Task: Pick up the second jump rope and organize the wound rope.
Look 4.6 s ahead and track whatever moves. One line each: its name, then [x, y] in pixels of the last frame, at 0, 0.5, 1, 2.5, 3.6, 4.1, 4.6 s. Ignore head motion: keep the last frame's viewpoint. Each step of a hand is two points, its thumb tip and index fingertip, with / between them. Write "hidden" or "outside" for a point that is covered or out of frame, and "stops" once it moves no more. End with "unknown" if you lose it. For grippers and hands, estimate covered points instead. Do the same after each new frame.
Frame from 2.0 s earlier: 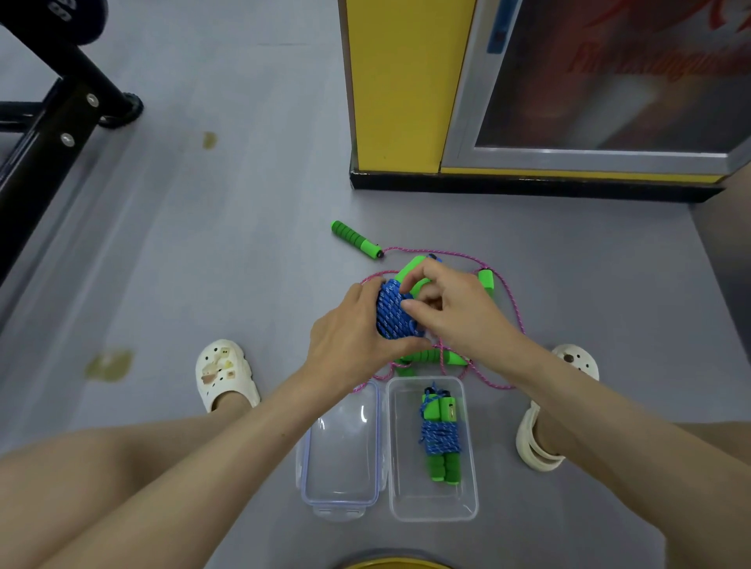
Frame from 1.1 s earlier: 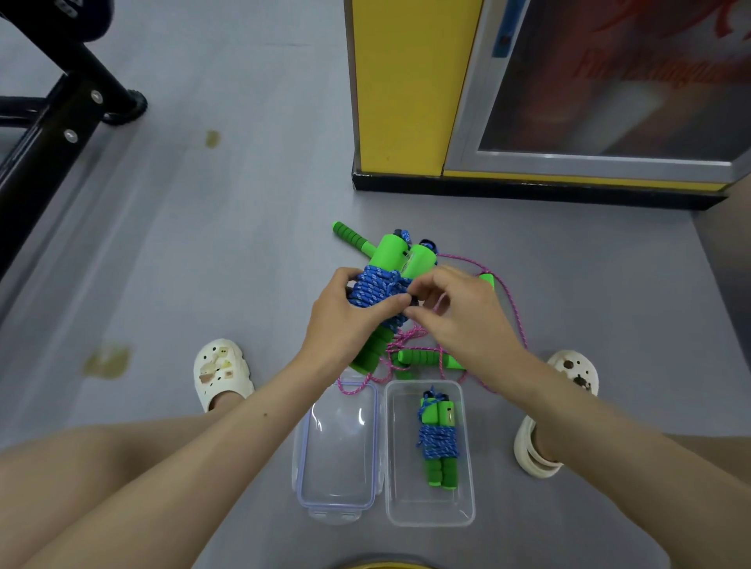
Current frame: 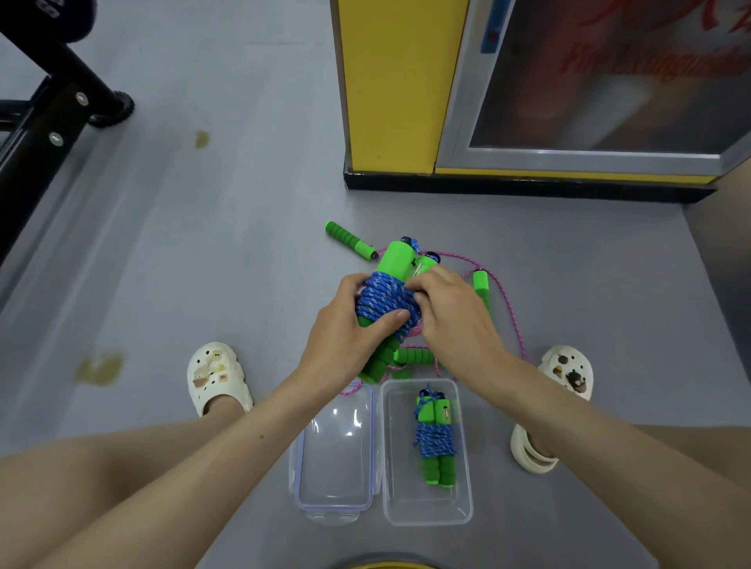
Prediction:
blue jump rope with green handles: [385, 300] [374, 304] [369, 312] [382, 335] [388, 326] [389, 347] [394, 335]
left hand: [406, 309]/[379, 276] [399, 317]/[371, 276] [390, 304]/[367, 287] [399, 329]/[399, 298] [401, 322]/[403, 295] [399, 340]/[385, 304] [404, 331]/[394, 311]
right hand: [417, 290]/[404, 281] [400, 306]/[392, 299] [398, 302]/[382, 300] [399, 330]/[408, 322] [402, 328]/[411, 323] [408, 354]/[411, 351] [413, 325]/[417, 319]

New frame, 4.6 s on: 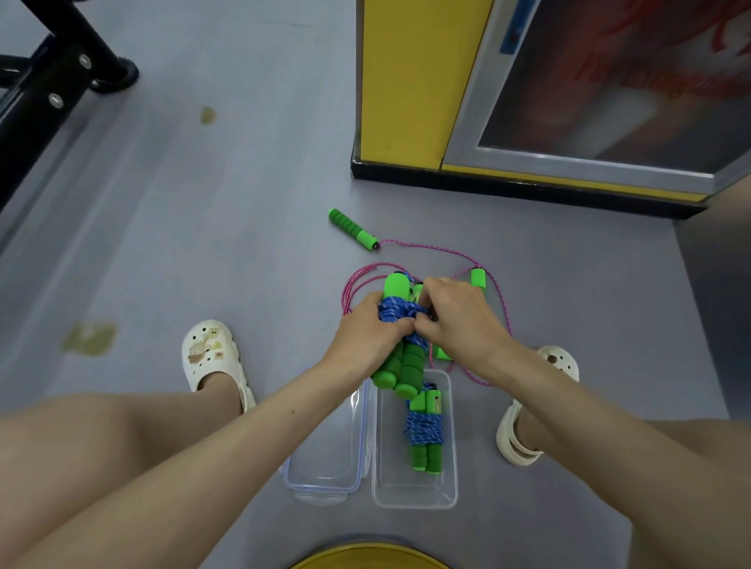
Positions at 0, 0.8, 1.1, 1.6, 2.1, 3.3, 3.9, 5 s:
blue jump rope with green handles: [401, 319] [408, 354] [413, 346] [422, 302] [424, 318] [421, 331] [424, 328] [426, 334]
left hand: [412, 316]/[402, 296] [407, 336]/[402, 316] [408, 336]/[406, 322] [415, 301]/[407, 297] [423, 324]/[405, 314] [414, 309]/[397, 314] [418, 314]/[405, 316] [413, 317]/[406, 313]
right hand: [421, 311]/[425, 306] [418, 340]/[418, 331] [420, 336]/[424, 330] [404, 314]/[412, 290] [410, 333]/[411, 300] [413, 304]/[402, 301] [417, 309]/[408, 319] [421, 315]/[414, 322]

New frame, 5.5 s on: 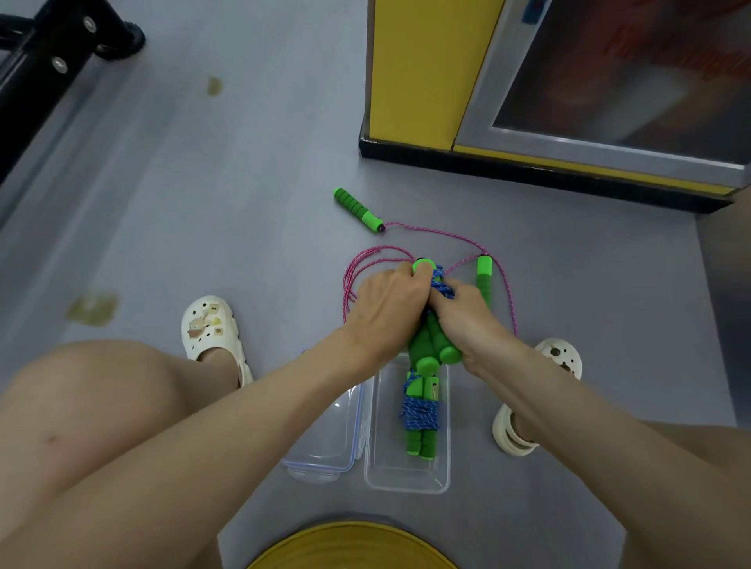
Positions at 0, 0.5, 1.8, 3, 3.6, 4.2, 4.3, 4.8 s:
blue jump rope with green handles: [432, 317] [430, 316] [416, 326] [425, 336] [430, 324] [421, 336] [419, 338] [419, 327]
left hand: [401, 317]/[410, 294] [414, 291]/[430, 282] [403, 308]/[396, 301] [402, 310]/[399, 303] [410, 299]/[433, 290] [400, 315]/[400, 309] [396, 318]/[395, 310] [386, 300]/[396, 293]
right hand: [423, 290]/[413, 292] [430, 293]/[419, 297] [406, 297]/[395, 307] [413, 317]/[411, 332] [432, 299]/[418, 307] [409, 325]/[399, 311] [407, 332]/[396, 310] [409, 323]/[409, 281]

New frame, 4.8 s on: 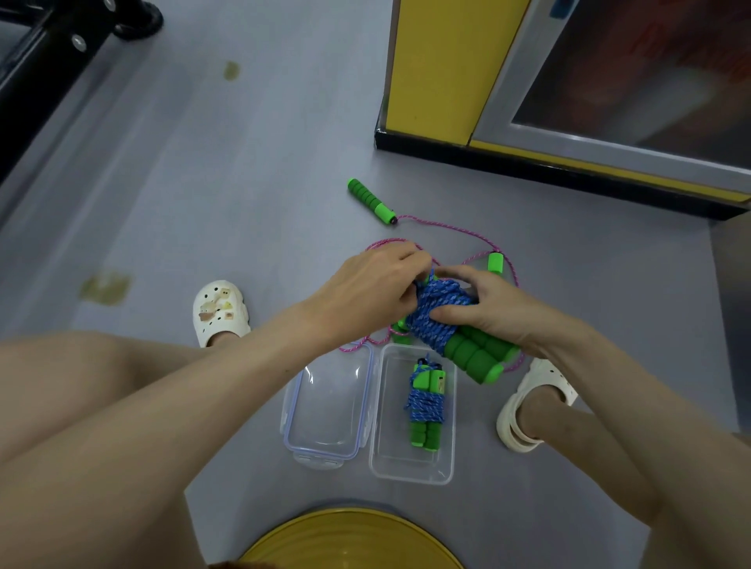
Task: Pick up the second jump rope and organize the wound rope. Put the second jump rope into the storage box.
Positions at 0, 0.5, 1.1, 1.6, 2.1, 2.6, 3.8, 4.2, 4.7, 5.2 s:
blue jump rope with green handles: [437, 317] [444, 342] [447, 315] [440, 317] [444, 314] [442, 318] [425, 307] [424, 314] [427, 314] [454, 368]
left hand: [406, 289]/[415, 282] [391, 309]/[403, 314] [418, 298]/[417, 300] [425, 301]/[424, 302] [434, 297]/[431, 289] [435, 293]/[426, 295] [399, 269]/[419, 263] [401, 272]/[408, 269] [407, 273]/[386, 265] [478, 345]/[463, 343]
right hand: [428, 313]/[427, 271] [439, 358]/[426, 332] [433, 318]/[425, 280] [429, 283]/[426, 299] [435, 279]/[427, 291] [434, 285]/[437, 295] [422, 276]/[417, 289] [408, 272]/[409, 301] [419, 277]/[413, 292] [496, 309]/[444, 346]

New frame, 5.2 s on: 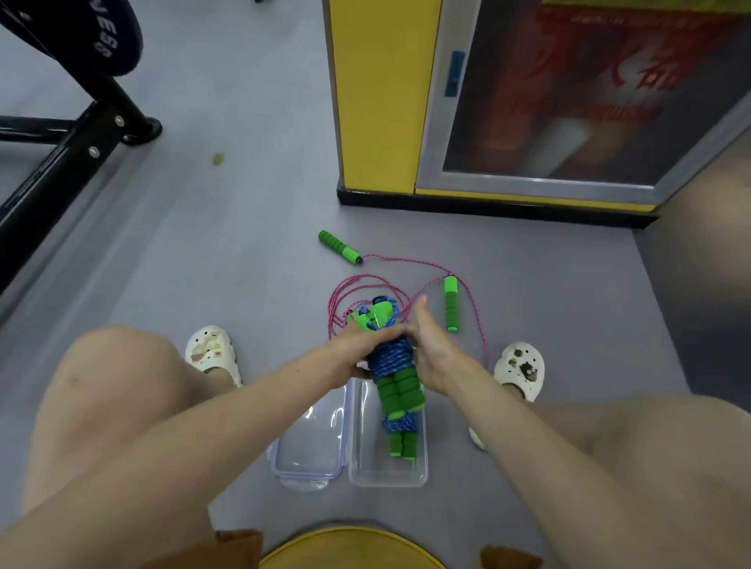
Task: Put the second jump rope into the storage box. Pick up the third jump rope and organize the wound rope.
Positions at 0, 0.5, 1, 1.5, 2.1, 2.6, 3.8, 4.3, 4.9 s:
blue jump rope with green handles: [390, 353] [372, 427] [379, 432] [376, 437] [372, 435] stops
pink jump rope with green handles: hidden [397, 344] [397, 344] [397, 344] [397, 344] [403, 344] [374, 305] [373, 283] [268, 227]
left hand: [406, 331]/[400, 336] [397, 415]/[370, 372] [378, 415]/[366, 382] [373, 439]/[380, 391] [381, 431]/[379, 391] [382, 352]/[383, 336] [351, 301]/[352, 306] [354, 291]/[354, 271] [283, 205]/[280, 213]
right hand: [416, 302]/[379, 336] [406, 420]/[403, 428] [393, 439]/[391, 425] [394, 447]/[398, 417] [401, 416]/[400, 421] [414, 382]/[413, 362] [371, 328]/[373, 296] [380, 305]/[387, 290] [395, 275]/[393, 291]

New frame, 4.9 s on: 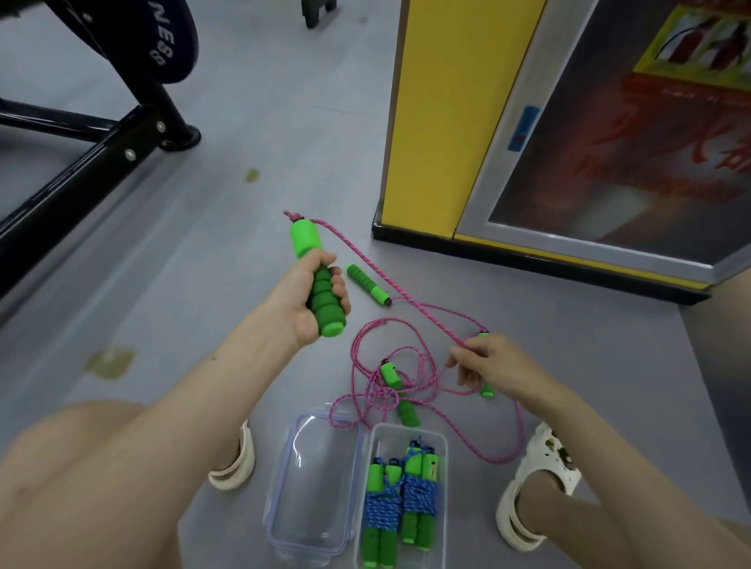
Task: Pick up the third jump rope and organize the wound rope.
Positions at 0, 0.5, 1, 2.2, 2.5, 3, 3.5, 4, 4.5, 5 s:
pink jump rope with green handles: [319, 282] [420, 333] [416, 354] [351, 294] [390, 348] [398, 347] [349, 298] [337, 309] [382, 365] [383, 340]
left hand: [341, 259]/[338, 270] [444, 341]/[460, 324] [434, 374]/[436, 385] [374, 289]/[331, 256] [411, 370]/[421, 347] [434, 347]/[460, 349] [375, 297]/[368, 276] [356, 330]/[358, 283] [393, 396]/[421, 387] [414, 344]/[448, 301]
right hand: [452, 349]/[450, 370] [411, 392]/[414, 403] [437, 348]/[433, 338] [395, 386]/[384, 387] [435, 324]/[428, 341] [419, 335]/[407, 347] [392, 406]/[409, 404] [429, 331]/[424, 348] [443, 314]/[428, 327] [398, 369]/[390, 380]

